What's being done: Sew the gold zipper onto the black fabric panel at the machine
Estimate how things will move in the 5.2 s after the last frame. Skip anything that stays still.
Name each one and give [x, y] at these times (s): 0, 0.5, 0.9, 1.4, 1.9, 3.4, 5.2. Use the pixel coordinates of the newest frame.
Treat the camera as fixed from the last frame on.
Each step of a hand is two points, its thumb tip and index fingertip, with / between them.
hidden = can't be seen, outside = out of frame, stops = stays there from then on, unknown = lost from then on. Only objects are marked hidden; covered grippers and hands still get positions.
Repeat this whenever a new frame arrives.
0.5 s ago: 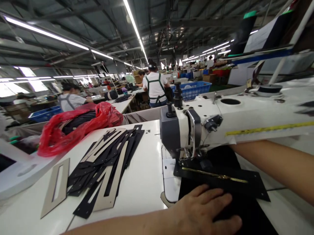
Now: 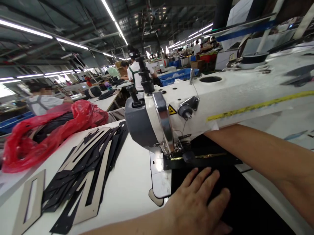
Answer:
black fabric panel with gold zipper: [216, 167] [211, 176] [207, 172] [205, 165] [210, 166] [206, 160] [199, 198]
left hand: [232, 230]/[230, 191] [166, 174]/[170, 167] [163, 161]/[166, 163] [168, 171]/[172, 167] [169, 170]/[174, 166] [169, 162]/[169, 163] [185, 213]/[189, 189]

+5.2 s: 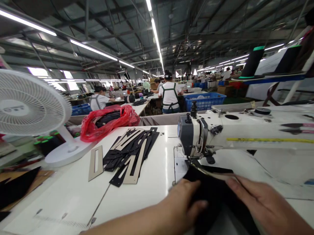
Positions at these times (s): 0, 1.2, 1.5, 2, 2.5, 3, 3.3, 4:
black fabric panel with gold zipper: [213, 191] [221, 193] [213, 190] [217, 193] [221, 198] [213, 190] [213, 189] [213, 183]
left hand: [201, 201]/[206, 187] [190, 178]/[189, 184] [185, 193]/[188, 192] [189, 180]/[189, 182] [190, 181]/[190, 182] [187, 178]/[190, 168] [191, 178]/[197, 175] [194, 177]/[197, 176]

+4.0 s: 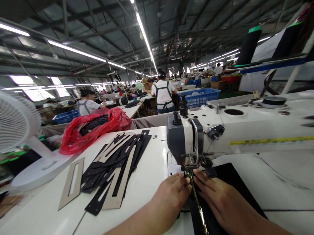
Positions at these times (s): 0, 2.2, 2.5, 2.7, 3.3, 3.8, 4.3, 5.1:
black fabric panel with gold zipper: [216, 199] [221, 207] [222, 201] [218, 202] [212, 196] [209, 189] [205, 182] [205, 179]
left hand: [191, 192]/[196, 189] [194, 226]/[201, 208] [203, 225]/[201, 205] [201, 224]/[200, 204] [195, 210]/[197, 197] [189, 195]/[194, 190] [186, 192]/[193, 186] [190, 195]/[194, 185]

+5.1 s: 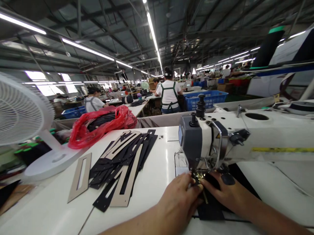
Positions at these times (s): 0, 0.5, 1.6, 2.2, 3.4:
black fabric panel with gold zipper: [217, 185] [221, 187] [225, 190] [220, 184] [216, 179]
left hand: [201, 201]/[205, 191] [200, 200]/[207, 191] [203, 203]/[205, 204] [197, 188]/[199, 189] [197, 188]/[199, 186]
right hand: [208, 174]/[201, 177] [207, 169]/[205, 175] [223, 213]/[203, 199] [217, 192]/[197, 185] [217, 185]/[197, 180]

